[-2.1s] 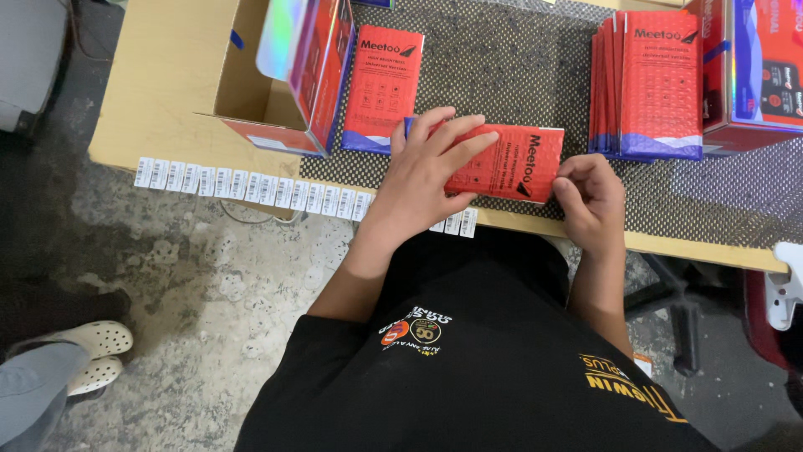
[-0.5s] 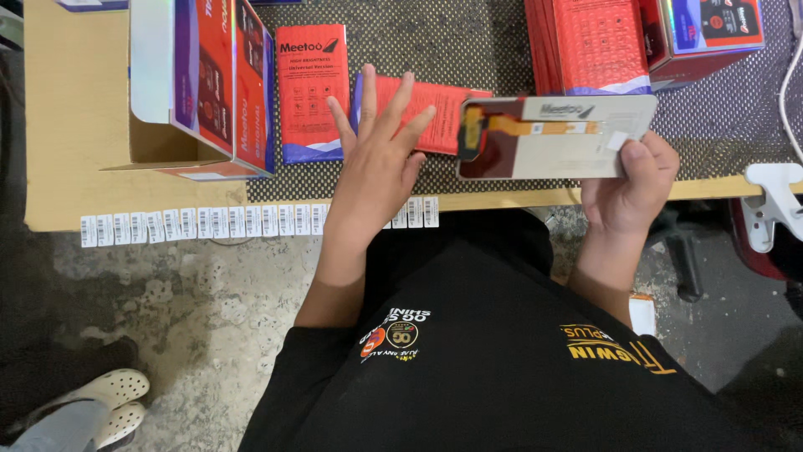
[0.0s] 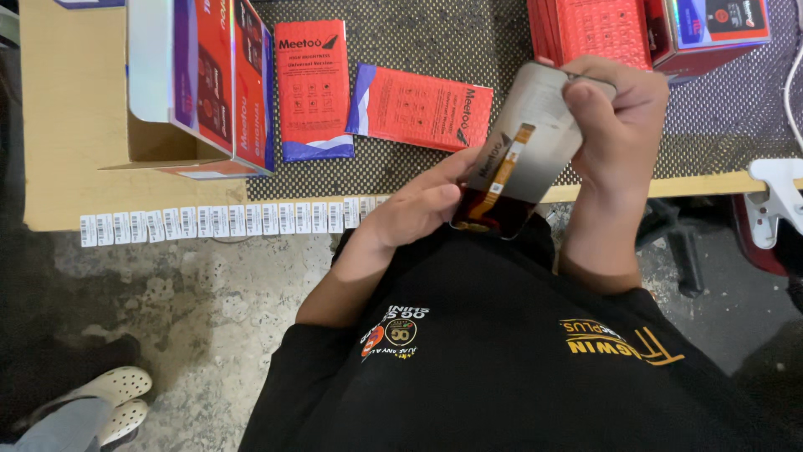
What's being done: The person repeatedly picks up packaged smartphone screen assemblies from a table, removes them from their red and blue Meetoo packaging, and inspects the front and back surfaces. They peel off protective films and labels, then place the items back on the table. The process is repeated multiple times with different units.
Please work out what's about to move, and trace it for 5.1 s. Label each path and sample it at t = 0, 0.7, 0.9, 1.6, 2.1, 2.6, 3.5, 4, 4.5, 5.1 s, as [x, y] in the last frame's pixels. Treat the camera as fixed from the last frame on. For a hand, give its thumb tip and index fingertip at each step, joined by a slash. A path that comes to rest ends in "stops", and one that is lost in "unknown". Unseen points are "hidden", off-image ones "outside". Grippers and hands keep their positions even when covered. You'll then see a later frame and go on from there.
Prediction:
phone screen assembly with orange flex cable: [529, 151] [448, 92] [468, 92] [459, 77] [468, 77] [460, 79] [459, 82] [460, 79] [441, 58] [419, 46]
left hand: [460, 190]/[501, 149] [402, 196]/[411, 120] [425, 195]/[450, 109] [435, 135]/[434, 35] [444, 109]/[438, 32] [435, 108]/[420, 31] [441, 124]/[411, 40] [442, 116]/[420, 30] [431, 95]/[408, 9] [402, 77]/outside
right hand: [572, 82]/[554, 88] [491, 147]/[490, 147] [470, 172]/[462, 179] [456, 196]/[454, 189] [458, 185]/[459, 174] [442, 196]/[448, 171] [448, 190]/[452, 174] [487, 172]/[487, 205] [456, 175]/[448, 180] [453, 228]/[457, 221]

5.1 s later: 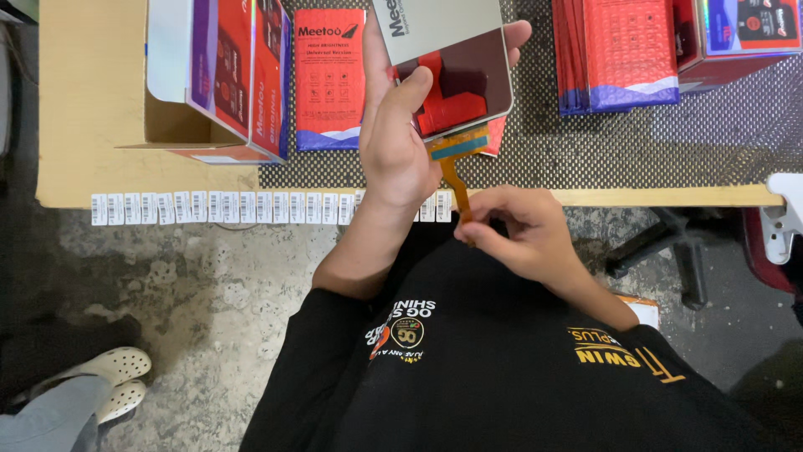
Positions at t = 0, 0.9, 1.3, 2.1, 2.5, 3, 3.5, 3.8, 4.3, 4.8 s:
phone screen assembly with orange flex cable: [443, 40] [497, 35] [509, 28] [535, 21] [552, 47] [546, 51] [467, 28] [503, 21] [503, 70] [521, 119]
clear printed protective film: hidden hidden hidden hidden hidden hidden hidden [503, 21] [503, 70] [521, 119]
left hand: [425, 71]/outside [463, 114]/[446, 43] [489, 175]/[445, 62] [507, 151]/[494, 43] [494, 168]/[505, 57] [490, 165]/[505, 58] [477, 146]/[451, 45] [507, 122]/[488, 49] [475, 178]/[472, 143] [494, 211]/[493, 198]
right hand: [465, 228]/[469, 220] [492, 164]/[497, 136] [498, 154]/[511, 120] [524, 142]/[526, 133] [563, 63]/[550, 62] [560, 57]/[542, 64] [514, 86]/outside [497, 94]/[507, 43] [518, 114]/[523, 74] [600, 28]/[613, 22]

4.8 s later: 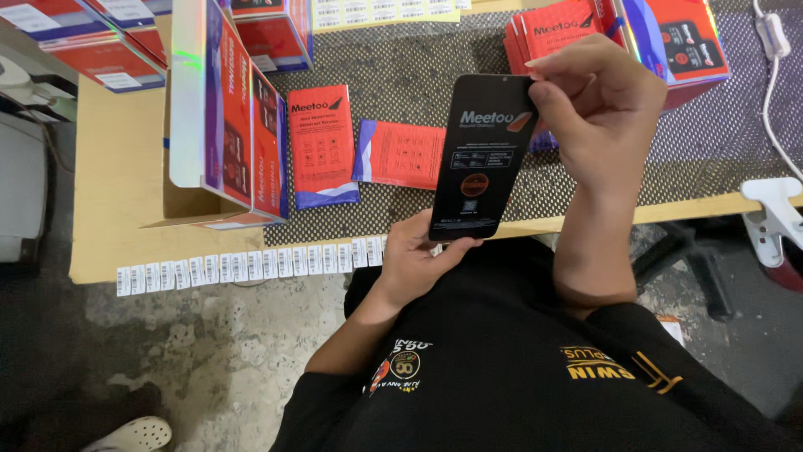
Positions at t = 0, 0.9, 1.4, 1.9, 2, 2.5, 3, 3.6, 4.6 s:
phone screen assembly with orange flex cable: [483, 157] [472, 170] [488, 165] [482, 168] [480, 167] [486, 171] [474, 172] [476, 175] [463, 164]
clear printed protective film: [483, 157] [475, 177] [487, 212] [476, 245] [477, 246] [476, 250] [459, 250] [458, 248] [471, 236]
left hand: [475, 240]/[472, 228] [400, 219]/[376, 180] [394, 212]/[379, 178] [388, 210]/[377, 175] [387, 213]/[376, 178] [385, 209]/[376, 177] [373, 203]/[359, 171] [378, 198]/[363, 167] [377, 212]/[363, 178]
right hand: [533, 77]/[542, 71] [564, 201]/[569, 189] [572, 227]/[573, 224] [585, 228]/[575, 227] [585, 228]/[575, 224] [588, 236]/[582, 234] [561, 232]/[561, 242] [576, 253]/[562, 246] [574, 219]/[564, 214]

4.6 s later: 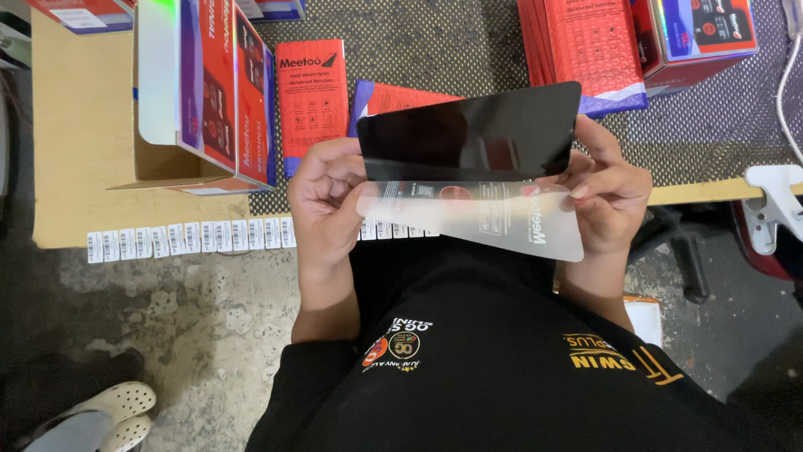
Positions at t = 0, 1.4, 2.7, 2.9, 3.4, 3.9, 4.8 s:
phone screen assembly with orange flex cable: [470, 136] [464, 168] [488, 144] [504, 123] [517, 117] [490, 122] [500, 147]
clear printed protective film: [474, 213] [464, 168] [487, 128] [506, 108] [519, 106] [495, 113] [517, 158]
left hand: [377, 184]/[361, 146] [372, 157]/[379, 136] [396, 143]/[404, 120] [402, 125]/[411, 94] [380, 107]/[392, 76] [372, 125]/[380, 92] [399, 139]/[406, 113]
right hand: [582, 200]/[572, 195] [561, 182]/[561, 182] [606, 102]/[606, 106] [633, 78]/[638, 84] [684, 105]/[675, 106] [654, 104]/[639, 96] [660, 204]/[634, 197]

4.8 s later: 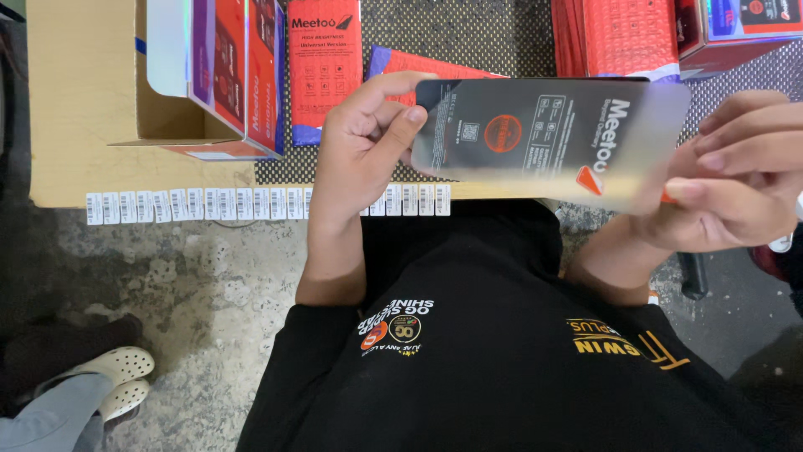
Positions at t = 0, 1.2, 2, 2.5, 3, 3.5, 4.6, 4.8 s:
phone screen assembly with orange flex cable: [527, 126] [538, 102] [507, 58] [542, 58] [552, 91] [534, 101] stops
clear printed protective film: [546, 138] [538, 102] [507, 58] [542, 58] [552, 91] [534, 101] stops
left hand: [420, 111]/[430, 83] [439, 102]/[447, 71] [403, 93]/[398, 57] [445, 131]/[435, 97] [469, 176]/[449, 153] [465, 185]/[446, 165] stops
right hand: [698, 193]/[666, 186] [469, 229]/[481, 118] [547, 174]/[561, 96] [545, 147]/[542, 91] [608, 84]/[607, 63] [639, 27]/[628, 39] [567, 104]/[582, 41] [564, 75]/[571, 52]

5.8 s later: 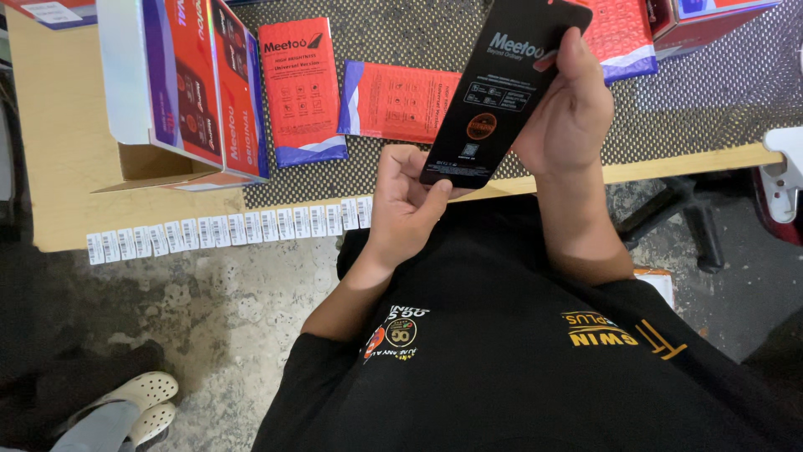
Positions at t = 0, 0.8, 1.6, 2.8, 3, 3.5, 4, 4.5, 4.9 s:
phone screen assembly with orange flex cable: [502, 93] [496, 91] [469, 82] [384, 63] [375, 66] [391, 78] [354, 83] [369, 91] [370, 89]
clear printed protective film: [502, 93] [496, 91] [469, 82] hidden hidden hidden hidden hidden hidden
white barcode sticker: [424, 202] [424, 202] [424, 202] [424, 202] [424, 202] [424, 202] [424, 202] [424, 202] [455, 170]
left hand: [447, 182]/[425, 170] [445, 182]/[422, 169] [434, 175]/[407, 164] [405, 140]/[427, 73] [401, 173]/[418, 65] [413, 186]/[387, 86] [371, 189]/[378, 83] [385, 176]/[395, 101] [382, 182]/[392, 102]
right hand: [574, 36]/[533, 36] [582, 21]/outside [547, 78]/[551, 66] [439, 189]/[437, 152] [446, 199]/[429, 200] [458, 224]/[456, 199] [452, 215]/[442, 202] [456, 233]/[425, 207] [496, 209]/[465, 186]

